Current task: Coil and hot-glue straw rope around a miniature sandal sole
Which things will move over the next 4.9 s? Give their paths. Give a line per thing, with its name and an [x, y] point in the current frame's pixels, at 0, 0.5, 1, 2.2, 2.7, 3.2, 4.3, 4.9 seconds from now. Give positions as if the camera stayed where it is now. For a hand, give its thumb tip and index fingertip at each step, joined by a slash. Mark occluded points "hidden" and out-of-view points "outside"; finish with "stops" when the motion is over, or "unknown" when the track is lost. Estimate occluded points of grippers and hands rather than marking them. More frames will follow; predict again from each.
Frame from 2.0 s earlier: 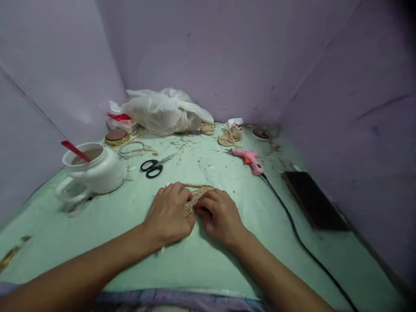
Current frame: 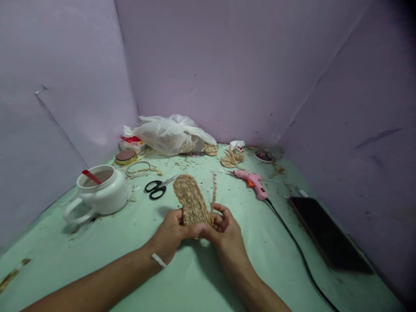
coiled straw rope sandal sole: [192, 203] [185, 201] [187, 198] [185, 190] stops
pink hot glue gun: [252, 182] [250, 179] [262, 177] [249, 215] [243, 221] [241, 221] stops
left hand: [207, 226]/[206, 216] [197, 218]/[196, 218] [196, 214]/[194, 214] [190, 204]/[189, 199] stops
right hand: [199, 225]/[212, 206] [255, 187]/[262, 194] [252, 197]/[248, 187] [243, 233]/[235, 222] [240, 237]/[234, 232] [239, 236]/[232, 226] [237, 237]/[232, 229] [237, 236]/[234, 231]

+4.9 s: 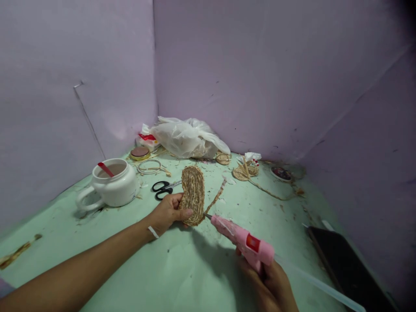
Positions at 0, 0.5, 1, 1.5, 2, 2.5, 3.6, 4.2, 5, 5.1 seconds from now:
coiled straw rope sandal sole: [192, 196] [194, 199] [194, 199] [195, 199] [196, 200] [196, 201] [192, 201] [200, 210] [201, 216] [201, 221]
pink hot glue gun: [245, 242] [245, 241] [247, 238] [247, 238] [250, 236] [251, 236] [268, 204] [270, 211] stops
left hand: [196, 213]/[196, 208] [196, 217]/[196, 212] [197, 219]/[197, 213] [197, 218]/[197, 212] [198, 219]/[196, 214] [198, 221]/[196, 216] [196, 216]/[194, 214] [199, 228]/[204, 219] [198, 233]/[202, 226] [197, 234]/[203, 226]
right hand: [241, 259]/[239, 252] [243, 258]/[237, 252] [243, 256]/[236, 244] [244, 253]/[239, 248] [244, 252]/[239, 248] [242, 254]/[239, 251] [270, 213]/[275, 215] [214, 231]/[218, 225] [214, 232]/[216, 230] [213, 234]/[217, 227]

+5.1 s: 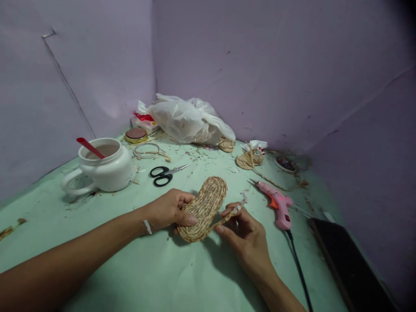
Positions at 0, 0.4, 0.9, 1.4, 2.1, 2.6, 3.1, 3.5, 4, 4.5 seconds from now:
coiled straw rope sandal sole: [204, 209] [198, 214] [200, 213] [200, 212] [201, 211] [202, 210] [201, 210] [198, 215] stops
left hand: [201, 224]/[205, 214] [189, 211]/[194, 202] [184, 236]/[188, 228] [185, 238]/[181, 235] [193, 231]/[183, 235] [196, 232]/[184, 235] [192, 233]/[183, 236] [192, 228]/[183, 221] [188, 229]/[193, 221] [189, 229]/[193, 222]
right hand: [217, 224]/[221, 216] [227, 224]/[227, 220] [204, 233]/[203, 237] [204, 230]/[204, 232] [206, 222]/[212, 229] [212, 218]/[217, 223] [213, 219]/[210, 214] [216, 227]/[214, 224] [215, 233]/[219, 234] [216, 237]/[218, 241]

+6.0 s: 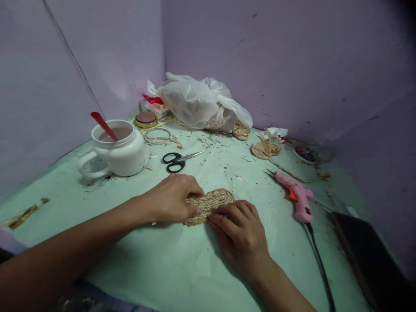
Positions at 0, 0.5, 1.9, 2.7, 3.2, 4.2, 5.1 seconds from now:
coiled straw rope sandal sole: [209, 205] [206, 205] [211, 200] [215, 199] [214, 199] [207, 203] [216, 203]
left hand: [199, 208]/[203, 199] [188, 219]/[196, 204] [205, 221]/[207, 212] [203, 218]/[205, 216] [203, 215]/[206, 216] [192, 216]/[200, 205] [206, 197]/[209, 196]
right hand: [218, 220]/[208, 218] [209, 223]/[206, 218] [219, 221]/[210, 219] [217, 218]/[208, 217] [216, 218]/[208, 215] [219, 218]/[214, 214] [263, 203]/[256, 204]

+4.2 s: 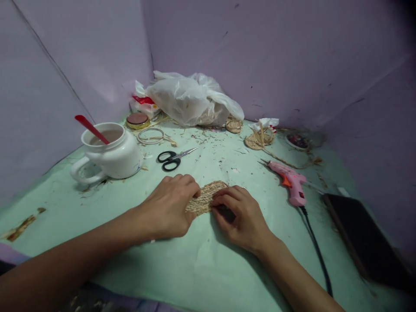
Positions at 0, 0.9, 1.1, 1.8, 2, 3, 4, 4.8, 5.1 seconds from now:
coiled straw rope sandal sole: [205, 198] [213, 197] [222, 192] [206, 195] [205, 195] [239, 206] [239, 206] [230, 191] [229, 194]
left hand: [191, 211]/[198, 200] [203, 192]/[206, 191] [220, 204]/[223, 211] [224, 204]/[228, 211] [225, 205]/[230, 211] [256, 166]/[241, 180] [212, 165]/[214, 168] [219, 204]/[222, 211] [218, 204]/[222, 212]
right hand: [217, 210]/[211, 207] [258, 192]/[252, 193] [244, 197]/[242, 206] [250, 214]/[244, 209] [253, 212]/[244, 209] [292, 200]/[255, 180] [283, 188]/[285, 200] [230, 207]/[226, 197] [228, 209]/[224, 206]

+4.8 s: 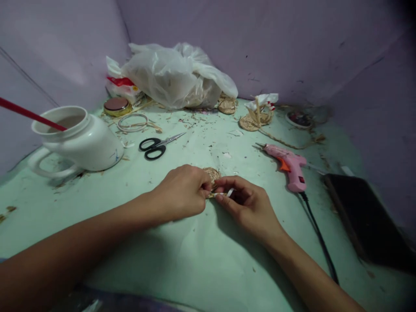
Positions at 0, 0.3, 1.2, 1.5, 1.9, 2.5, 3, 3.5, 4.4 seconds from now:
coiled straw rope sandal sole: [209, 178] [209, 181] [190, 192] [190, 193] stops
left hand: [204, 192]/[208, 199] [203, 192]/[208, 200] [196, 221]/[196, 236] [199, 221]/[199, 232] [199, 221]/[199, 236] [197, 225]/[196, 238] [198, 222]/[197, 236] stops
right hand: [216, 194]/[213, 184] [215, 197]/[211, 194] [206, 224]/[201, 235] [205, 224]/[200, 236] [206, 224]/[205, 238] [208, 226]/[206, 237] [208, 227]/[204, 238] [208, 224]/[206, 234] [211, 224]/[207, 232]

